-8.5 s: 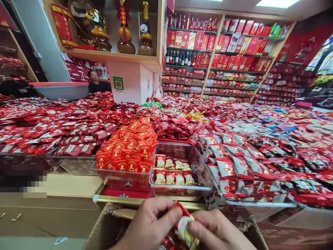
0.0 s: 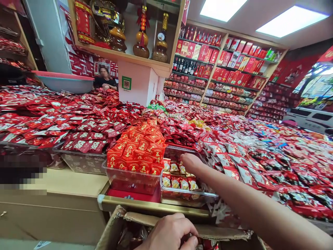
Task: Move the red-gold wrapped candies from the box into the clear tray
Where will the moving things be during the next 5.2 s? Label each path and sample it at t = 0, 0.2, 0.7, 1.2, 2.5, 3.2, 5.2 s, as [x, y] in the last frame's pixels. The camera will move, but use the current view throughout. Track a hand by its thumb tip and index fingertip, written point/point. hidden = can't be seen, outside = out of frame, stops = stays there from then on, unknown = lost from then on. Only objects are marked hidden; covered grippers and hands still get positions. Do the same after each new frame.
red-gold wrapped candy: hidden hidden hidden hidden [188, 224] [183, 156] [180, 164]
left hand: [192, 243]/[197, 238] [190, 241]/[196, 237] [191, 242]/[197, 239] [194, 232]/[198, 238] [195, 215]/[191, 201] [184, 208]/[186, 204] [191, 227]/[197, 226]
right hand: [183, 165]/[183, 163] [182, 166]/[184, 164] [184, 172]/[185, 170] unknown

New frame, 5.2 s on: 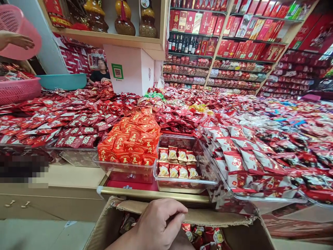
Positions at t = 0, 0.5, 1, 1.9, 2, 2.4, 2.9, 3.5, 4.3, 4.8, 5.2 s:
red-gold wrapped candy: hidden hidden hidden [192, 217] [188, 220] [188, 224] [186, 215] [205, 177] [165, 150] stops
red-gold wrapped candy: hidden hidden [181, 235] [167, 208] [164, 205] [165, 207] [157, 203] [166, 220] [160, 212] [161, 209] [164, 206]
red-gold wrapped candy: hidden hidden [189, 217] [176, 192] [174, 191] [173, 193] [167, 189] [177, 205] [171, 201] [171, 198] [175, 206]
left hand: [182, 217]/[189, 216] [181, 213]/[188, 212] outside/[199, 198] [185, 209]/[177, 183] [186, 211]/[177, 182] [187, 204]/[173, 181] [180, 197]/[164, 177] [187, 212]/[175, 190] [180, 208]/[174, 187] [180, 204]/[173, 185] [184, 209]/[171, 178]
right hand: [152, 246]/[149, 236] [152, 245]/[148, 238] [193, 238]/[192, 241] [202, 212]/[203, 221] [199, 219]/[201, 226] [192, 226]/[192, 216] [195, 220]/[195, 217] [212, 172]/[211, 170] [167, 144]/[169, 144] [167, 143]/[166, 143] [165, 202]/[165, 199]

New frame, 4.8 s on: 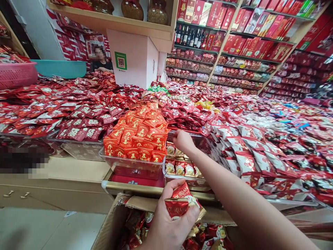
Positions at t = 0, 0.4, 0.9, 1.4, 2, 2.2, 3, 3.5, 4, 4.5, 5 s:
red-gold wrapped candy: [176, 208] [179, 204] [199, 204] [204, 203] [173, 162] [170, 165] stops
red-gold wrapped candy: [186, 197] [192, 205] [200, 218] [210, 232] [203, 231] [201, 229] [201, 228] [201, 228] [197, 223] [197, 210] [203, 203]
red-gold wrapped candy: hidden hidden hidden hidden hidden hidden hidden hidden [185, 242] [186, 222] [188, 221]
left hand: [198, 204]/[186, 183] [202, 209]/[183, 176] [209, 218]/[202, 191] [209, 215]/[210, 195] [212, 235]/[210, 214] [211, 241]/[211, 215] [209, 240]/[210, 216] [209, 240]/[210, 217] [196, 209]/[199, 197] [200, 205]/[196, 191] [194, 196]/[191, 185]
right hand: [174, 139]/[173, 139] [183, 201]/[181, 198] [204, 192]/[202, 198] [208, 204]/[206, 199] [175, 151]/[177, 149] [172, 158]/[171, 156] [167, 165]/[173, 164] [168, 160]/[173, 163] [179, 156]/[183, 161] [202, 213]/[201, 211] [207, 202]/[205, 202]

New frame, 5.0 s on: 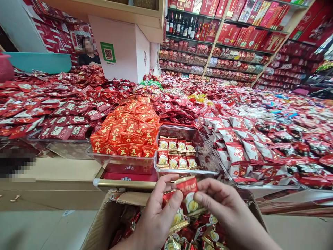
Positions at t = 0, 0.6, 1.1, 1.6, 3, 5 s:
red-gold wrapped candy: [190, 195] [184, 162] [187, 164] [182, 162] stops
red-gold wrapped candy: [175, 214] [174, 219] [177, 217] [178, 217] [188, 207] hidden
left hand: [181, 189]/[179, 179] [181, 191]/[185, 194] [188, 211]/[191, 207] [189, 211]/[191, 206] [198, 219]/[186, 177] outside/[177, 243]
right hand: [194, 194]/[192, 195] [187, 161]/[191, 158] [176, 157]/[176, 158] [174, 156]/[176, 158] [198, 215]/[200, 209] unknown

